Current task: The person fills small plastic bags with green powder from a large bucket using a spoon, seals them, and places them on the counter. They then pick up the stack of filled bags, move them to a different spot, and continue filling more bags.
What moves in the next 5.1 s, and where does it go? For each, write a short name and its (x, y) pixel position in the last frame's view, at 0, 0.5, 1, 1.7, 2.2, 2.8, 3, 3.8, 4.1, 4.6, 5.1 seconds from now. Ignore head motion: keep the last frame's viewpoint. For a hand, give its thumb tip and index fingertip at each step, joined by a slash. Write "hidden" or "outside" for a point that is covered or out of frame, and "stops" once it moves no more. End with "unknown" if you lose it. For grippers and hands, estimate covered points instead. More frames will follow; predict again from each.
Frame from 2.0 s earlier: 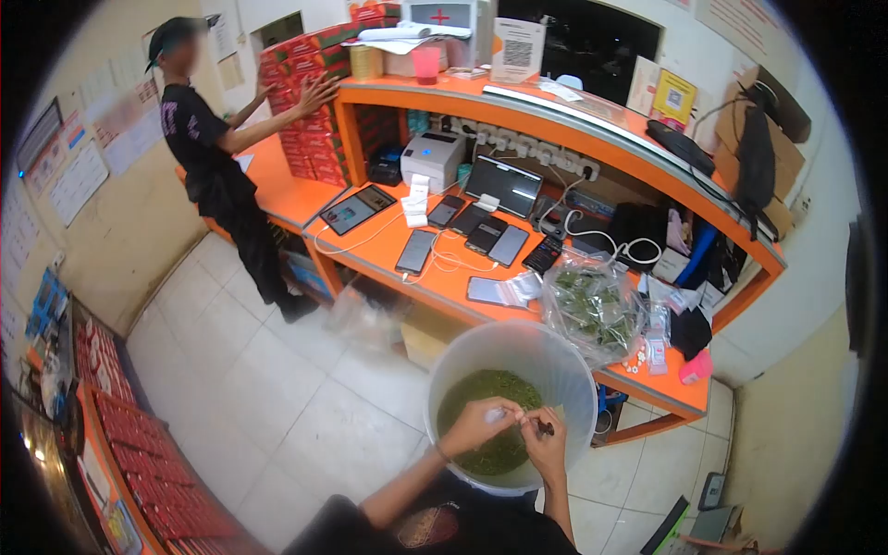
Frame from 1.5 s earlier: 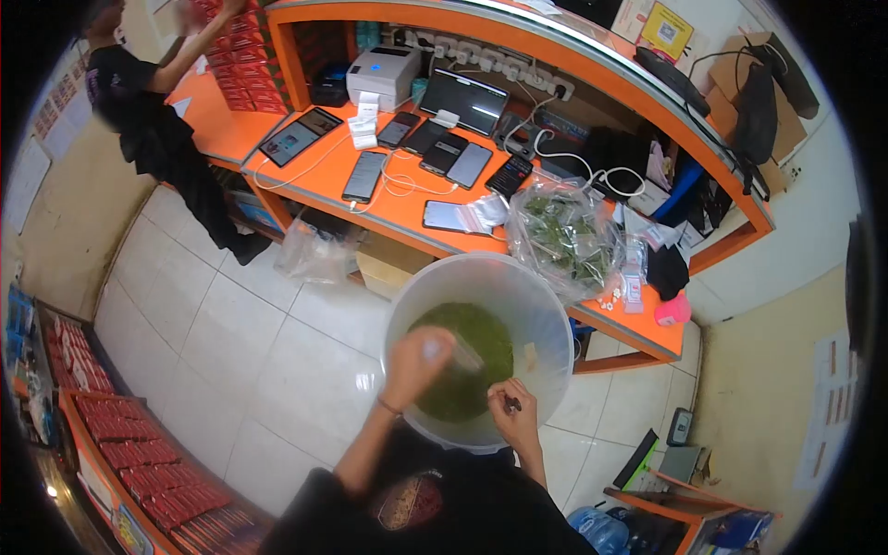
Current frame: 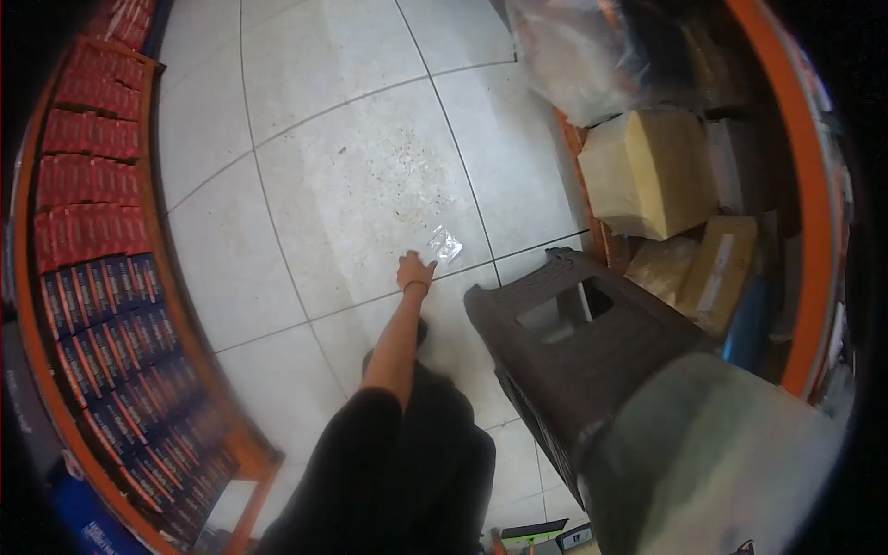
stack of empty clear bags: (832, 341) (832, 341) (832, 341) (829, 336) (782, 323) (809, 349) (785, 354) (813, 399) (824, 422) (721, 534) (714, 517)
smartphone with bright screen: (833, 293) (833, 293) (833, 293) (833, 293) (833, 293) (828, 305) (841, 298) (850, 313) (844, 301) stops
small clear zip bag: (445, 246) (430, 291) (411, 343) hidden hidden hidden hidden hidden hidden hidden hidden

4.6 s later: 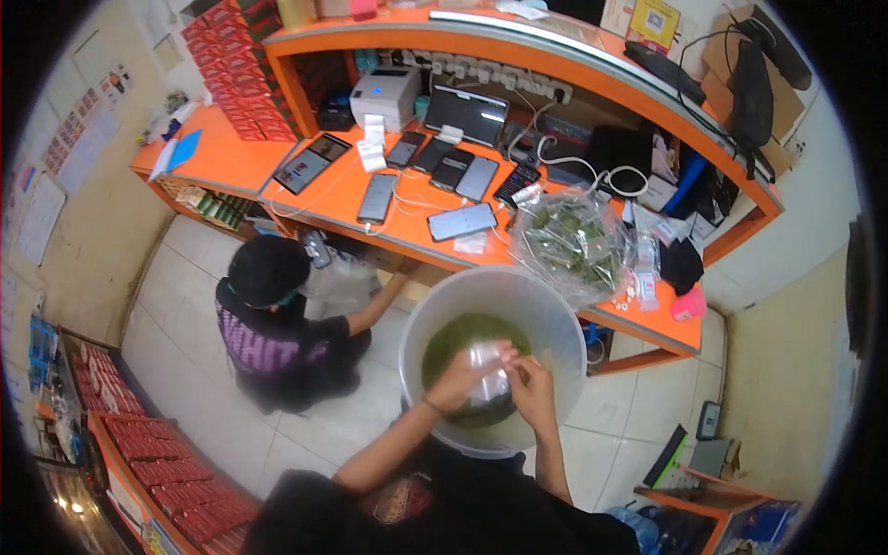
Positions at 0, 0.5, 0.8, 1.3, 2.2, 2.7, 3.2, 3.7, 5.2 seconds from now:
black long-handled spoon: hidden hidden hidden hidden hidden hidden hidden (469, 360) (556, 360)
stack of empty clear bags: (487, 369) (464, 375) (482, 384) (476, 388) (462, 380) (452, 376) (433, 369) (433, 366) (456, 363)
small clear zip bag: hidden (518, 374) (506, 371) (477, 373) (469, 366) (459, 368) (437, 358) (440, 353) (469, 357)
left hand: (503, 357)/(507, 341) (485, 378)/(478, 372) (498, 386)/(494, 378) (483, 391)/(472, 385) (479, 384)/(469, 344) (470, 378)/(455, 346) (453, 365)/(427, 335) (452, 361)/(428, 331) (477, 368)/(462, 330)
right hand: (507, 365)/(508, 363) (531, 378)/(531, 378) (501, 386)/(503, 388) (492, 389)/(499, 384) (476, 368)/(480, 351) (477, 360)/(480, 348) (479, 414)/(476, 404) (460, 362)/(460, 365) (580, 363)/(564, 359)

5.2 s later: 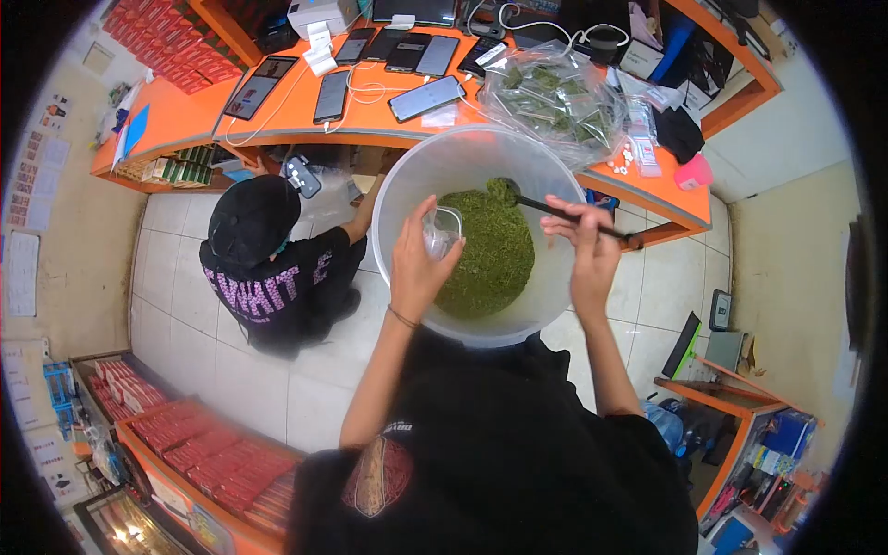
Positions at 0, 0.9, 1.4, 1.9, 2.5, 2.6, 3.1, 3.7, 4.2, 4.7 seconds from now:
black long-handled spoon: (552, 210) (470, 265) (446, 261) (554, 233) (538, 248) (535, 250) (522, 262) (535, 268) (522, 267) (547, 266)
stack of empty clear bags: (437, 241) (421, 246) (412, 245) (419, 244) (456, 246) (464, 252) (462, 265) (460, 267) (470, 279) (467, 163)
small clear zip bag: (445, 225) (432, 225) (423, 226) (429, 224) (468, 229) (476, 238) (489, 269) (505, 268) (500, 279) (496, 178)
left hand: (459, 238)/(431, 193) (451, 236)/(406, 194) (444, 232)/(409, 200) (446, 230)/(408, 197) (481, 242)/(457, 198) (486, 248)/(464, 202) (486, 266)/(483, 245) (492, 256)/(490, 249) (499, 266)/(494, 259) (494, 154)/(485, 152)
right hand: (584, 211)/(562, 209) (464, 258)/(463, 270) (451, 263)/(459, 270) (579, 226)/(560, 225) (522, 290)/(518, 273) (519, 280)/(515, 273) (499, 257)/(501, 254) (521, 263)/(525, 264) (507, 268)/(511, 267) (536, 266)/(537, 266)

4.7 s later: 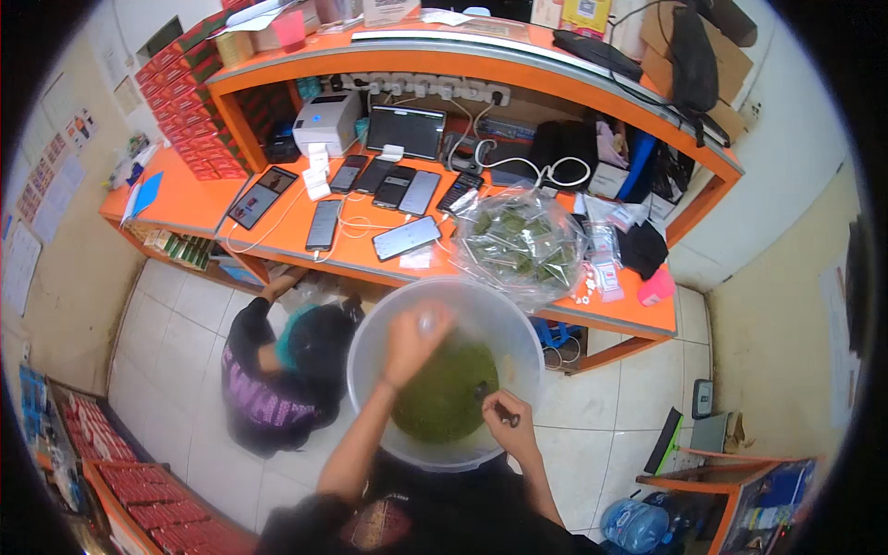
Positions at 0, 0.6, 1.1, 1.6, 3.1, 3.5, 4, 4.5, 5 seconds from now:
black long-handled spoon: (495, 405) (484, 403) (475, 401) (482, 398) (477, 410) (473, 415) (472, 415) (463, 417) (463, 412)
stack of empty clear bags: (427, 322) (448, 383) (434, 396) (429, 388) (430, 418) (436, 421) (440, 424) (424, 408) (411, 402)
small clear zip bag: hidden hidden hidden (449, 394) (433, 391) (454, 396) (458, 404) (437, 397) (425, 377)
left hand: (450, 315)/(443, 311) (463, 366)/(465, 339) (454, 380)/(449, 353) (452, 392)/(440, 383) (446, 417)/(444, 401) (445, 417)/(438, 412) (447, 420)/(437, 415) (432, 406)/(419, 402) (429, 397)/(428, 389)
right hand: (485, 406)/(486, 405) (462, 379)/(465, 377) (452, 390)/(450, 389) (456, 387)/(455, 386) (449, 403)/(458, 407) (448, 401)/(448, 406) (452, 403)/(454, 411) (440, 414)/(450, 412) (437, 399)/(442, 382)

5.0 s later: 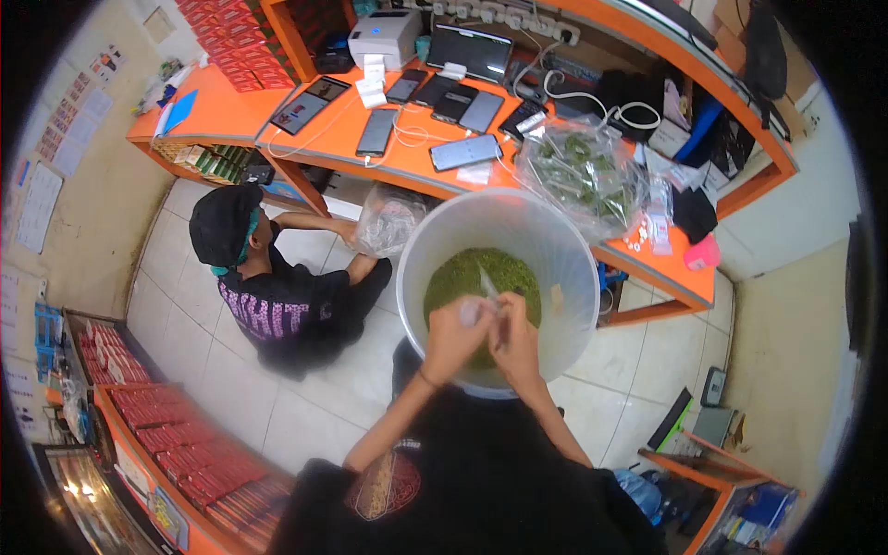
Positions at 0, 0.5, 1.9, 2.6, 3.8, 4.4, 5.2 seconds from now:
black long-handled spoon: (520, 333) (523, 325) (461, 310) (526, 277) (536, 297) (521, 301) (550, 278)
stack of empty clear bags: (468, 314) (487, 327) (419, 282) (474, 282) (471, 298) (476, 308) (435, 297)
small clear zip bag: (487, 287) (497, 297) (438, 267) (488, 275) (503, 305) (504, 310) (561, 234)
left hand: (489, 309)/(486, 302) (501, 341)/(515, 292) (456, 280)/(430, 242) (497, 289)/(475, 230) (499, 295)/(498, 288) (502, 304)/(499, 297) (464, 273)/(457, 250)
right hand: (496, 313)/(505, 295) (506, 316)/(515, 294) (461, 302)/(455, 310) (537, 316)/(536, 304) (522, 301)/(527, 297) (510, 310)/(515, 308) (555, 259)/(543, 268)

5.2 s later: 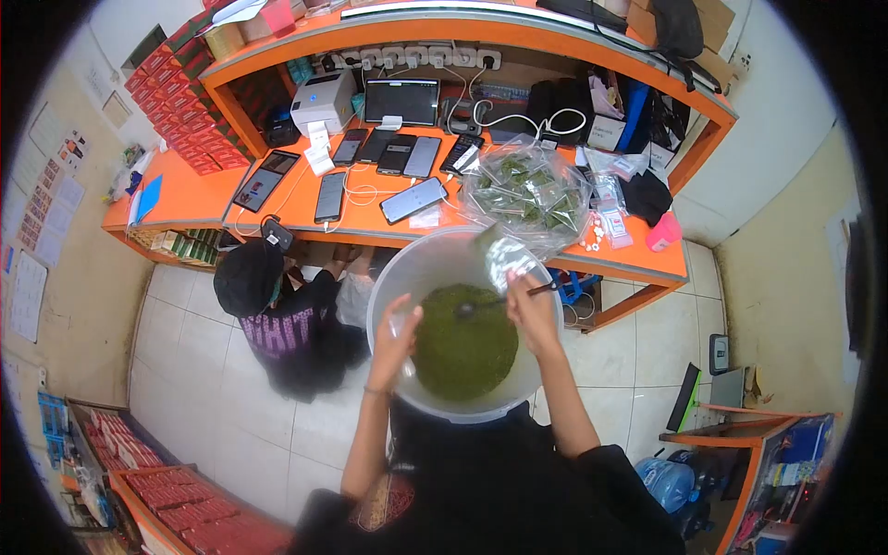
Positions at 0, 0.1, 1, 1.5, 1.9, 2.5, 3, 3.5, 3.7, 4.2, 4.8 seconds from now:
black long-handled spoon: (502, 300) (498, 308) (494, 322) (488, 325) (491, 332) (494, 324) (495, 320) (504, 313) (515, 311) (496, 333) hidden
stack of empty clear bags: (401, 340) (411, 348) (444, 345) (438, 343) (445, 336) (445, 336) (443, 338) (438, 341) (421, 340) (438, 344) (438, 352)
small clear zip bag: hidden hidden hidden hidden hidden hidden hidden (465, 316) (469, 309) (463, 329) (438, 322)
left hand: (422, 314)/(413, 294) (414, 316)/(409, 299) (454, 332)/(437, 302) (448, 325)/(433, 304) (443, 318)/(448, 298) (452, 322)/(447, 312) (456, 321)/(441, 309) (451, 320)/(439, 310) (433, 317)/(425, 311) (461, 334)/(460, 337) (450, 338)/(439, 338)
right hand: (503, 281)/(495, 292) (502, 273)/(492, 283) (469, 321)/(469, 320) (467, 324)/(477, 313) (458, 323)/(453, 328) (457, 323)/(469, 321) (464, 323)/(470, 311) (476, 314)/(478, 317) (490, 306)/(493, 311) (466, 336)/(472, 337) (462, 339)/(471, 330)

